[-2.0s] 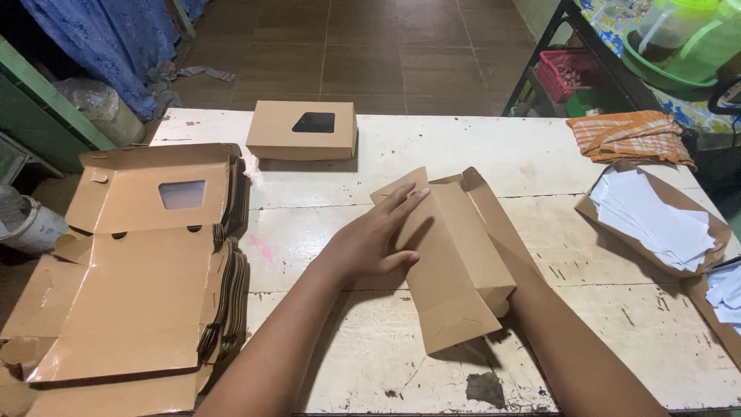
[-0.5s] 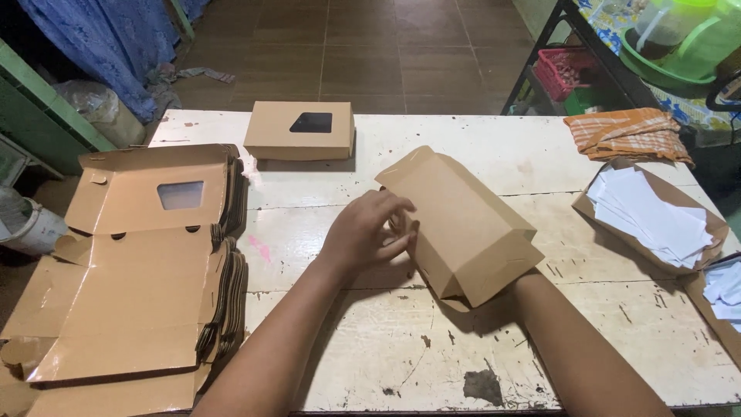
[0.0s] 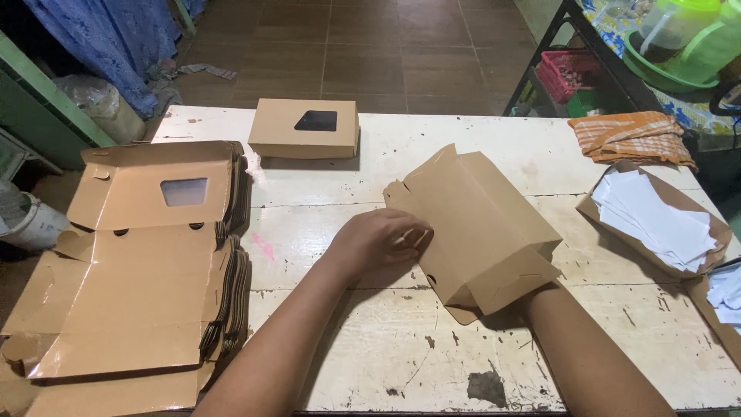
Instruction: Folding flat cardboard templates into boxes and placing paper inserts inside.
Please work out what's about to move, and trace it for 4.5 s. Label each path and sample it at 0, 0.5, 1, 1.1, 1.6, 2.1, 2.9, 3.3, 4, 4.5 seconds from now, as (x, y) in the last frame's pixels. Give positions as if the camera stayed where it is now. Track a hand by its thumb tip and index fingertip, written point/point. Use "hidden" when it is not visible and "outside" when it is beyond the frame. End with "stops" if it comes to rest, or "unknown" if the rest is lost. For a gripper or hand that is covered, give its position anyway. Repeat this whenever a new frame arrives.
brown cardboard box template with window: (472, 234) (453, 250) (425, 307) (425, 308) (419, 271) (419, 271) (406, 269) (391, 265) (376, 272) (382, 274)
left hand: (411, 254)/(427, 233) (391, 217)/(392, 184) (380, 214)/(393, 193) (392, 240)/(411, 212) (374, 242)/(364, 204) (383, 242)/(379, 186) (430, 287)/(418, 222) (421, 279)/(395, 227) (434, 219)/(432, 208) (441, 215)/(442, 203)
right hand: (417, 263)/(417, 242) (419, 259)/(422, 239) (415, 296)/(435, 292) (412, 298)/(430, 293) (450, 253)/(447, 228) (448, 248)/(438, 192) (438, 241)/(428, 213) (468, 222)/(470, 225) (447, 231)/(445, 226) (470, 219)/(461, 217)

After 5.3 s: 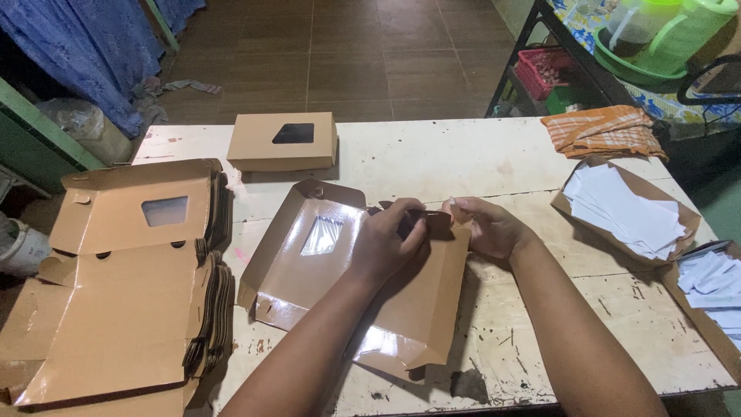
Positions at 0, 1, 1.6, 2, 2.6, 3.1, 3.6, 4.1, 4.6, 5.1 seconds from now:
brown cardboard box template with window: (359, 278) (360, 276) (361, 280) (363, 279) (352, 272) (352, 269) (350, 270) (345, 269) (348, 263) (360, 258)
left hand: (421, 221)/(422, 211) (419, 238)/(423, 224) (425, 234)/(429, 223) (424, 233)/(429, 225) (416, 228)/(419, 215) (417, 226)/(418, 212) (414, 222)/(417, 211) (406, 217)/(412, 206) (405, 215)/(405, 201) (430, 266)/(429, 257)
right hand: (460, 205)/(443, 217) (442, 218)/(441, 229) (443, 226)/(438, 236) (445, 229)/(440, 239) (452, 188)/(424, 182) (430, 207)/(394, 198) (433, 211)/(401, 182) (416, 209)/(417, 204) (420, 205)/(424, 197) (432, 198)/(437, 191)

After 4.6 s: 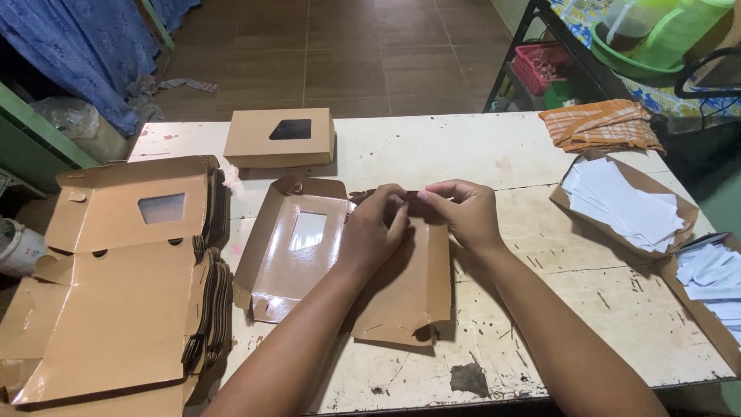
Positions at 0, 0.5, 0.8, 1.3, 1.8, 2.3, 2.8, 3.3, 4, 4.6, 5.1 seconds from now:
brown cardboard box template with window: (347, 259) (360, 254) (372, 252) (366, 254) (356, 235) (358, 228) (351, 226) stops
left hand: (404, 210)/(404, 197) (430, 261)/(429, 252) (431, 351)/(421, 315) (431, 296)/(432, 296) (419, 231)/(418, 239) (401, 223)/(409, 219) stops
right hand: (419, 200)/(423, 193) (431, 193)/(436, 186) (439, 190)/(443, 191) (443, 184)/(433, 193) (448, 224)/(452, 231) (447, 202)/(441, 214) (434, 213)/(442, 222) (416, 217)/(437, 221) (411, 222)/(424, 207) (411, 223)/(421, 206) (410, 228)/(408, 190)

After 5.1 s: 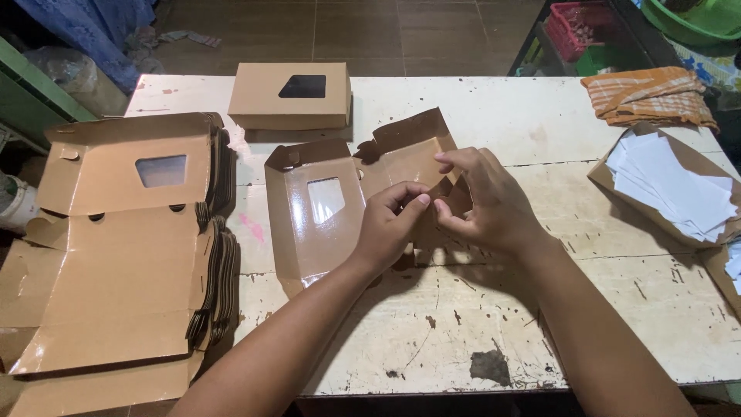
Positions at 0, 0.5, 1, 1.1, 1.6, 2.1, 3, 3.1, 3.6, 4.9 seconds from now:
brown cardboard box template with window: (368, 197) (367, 198) (366, 197) (367, 196) (363, 195) (358, 193) (373, 155) (372, 139) (338, 123) (417, 131)
left hand: (427, 196)/(435, 194) (428, 193)/(436, 184) (433, 195)/(437, 177) (433, 196)/(436, 177) (420, 187)/(423, 166) (426, 195)/(422, 163) (480, 295)/(480, 280) (454, 252)/(448, 220) (322, 150)/(365, 129) (383, 172)/(402, 161)
right hand: (436, 202)/(439, 159) (443, 189)/(435, 155) (440, 184)/(427, 150) (438, 186)/(428, 150) (446, 201)/(431, 147) (446, 205)/(433, 164) (493, 197)/(502, 193) (493, 191)/(506, 189) (430, 203)/(428, 192) (413, 207)/(406, 208)

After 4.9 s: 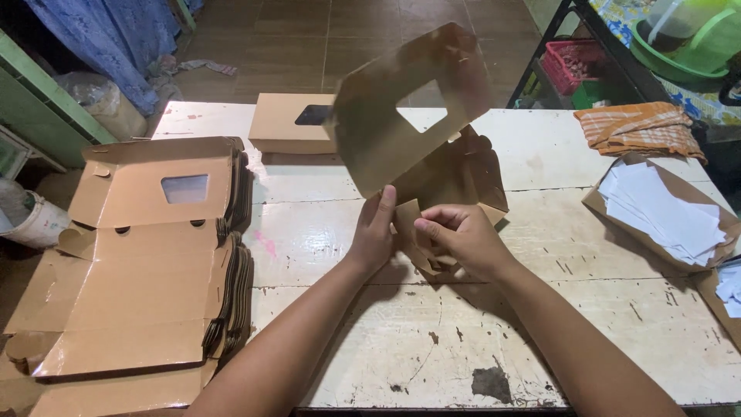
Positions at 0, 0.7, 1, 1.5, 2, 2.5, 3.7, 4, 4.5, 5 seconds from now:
brown cardboard box template with window: (423, 156) (490, 218) (486, 218) (483, 216) (482, 214) (477, 203) (451, 163) (420, 161) (425, 174) (414, 180)
left hand: (391, 193)/(408, 183) (421, 215)/(427, 173) (425, 210)/(425, 176) (424, 209)/(422, 175) (419, 209)/(417, 173) (411, 203)/(412, 189) (410, 191)/(410, 209) (361, 174)/(375, 182) (364, 166)/(374, 171) (368, 189)/(314, 139)
right hand: (418, 226)/(411, 227) (434, 212)/(434, 213) (462, 220)/(461, 221) (463, 234)/(462, 236) (445, 216)/(444, 223) (439, 213)/(438, 223) (423, 220)/(426, 222) (532, 155)/(517, 151) (487, 173)/(470, 183) (471, 179)/(459, 173)

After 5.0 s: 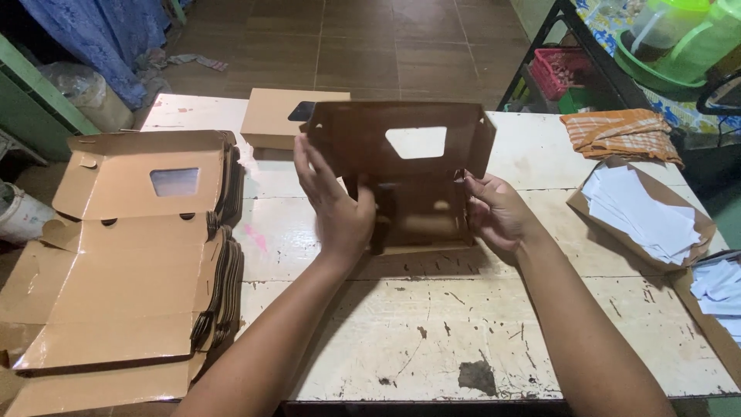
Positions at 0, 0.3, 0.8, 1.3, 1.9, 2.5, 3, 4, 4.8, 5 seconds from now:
brown cardboard box template with window: (405, 176) (387, 183) (369, 175) (378, 168) (382, 165) (389, 158) (386, 162) (382, 158) (389, 150) (389, 151)
left hand: (360, 184)/(307, 133) (415, 220)/(419, 181) (421, 230)/(415, 217) (419, 234)/(415, 231) (418, 231)/(414, 229) (422, 224)/(417, 221) (422, 222)/(417, 219) (421, 218)/(416, 218) stops
right hand: (461, 177)/(449, 171) (449, 182)/(439, 169) (424, 214)/(419, 198) (424, 222)/(418, 201) (424, 227)/(416, 198) (421, 218)/(422, 190) (425, 212)/(430, 192) (424, 210)/(427, 189) (429, 211)/(420, 192) (431, 214)/(421, 192)

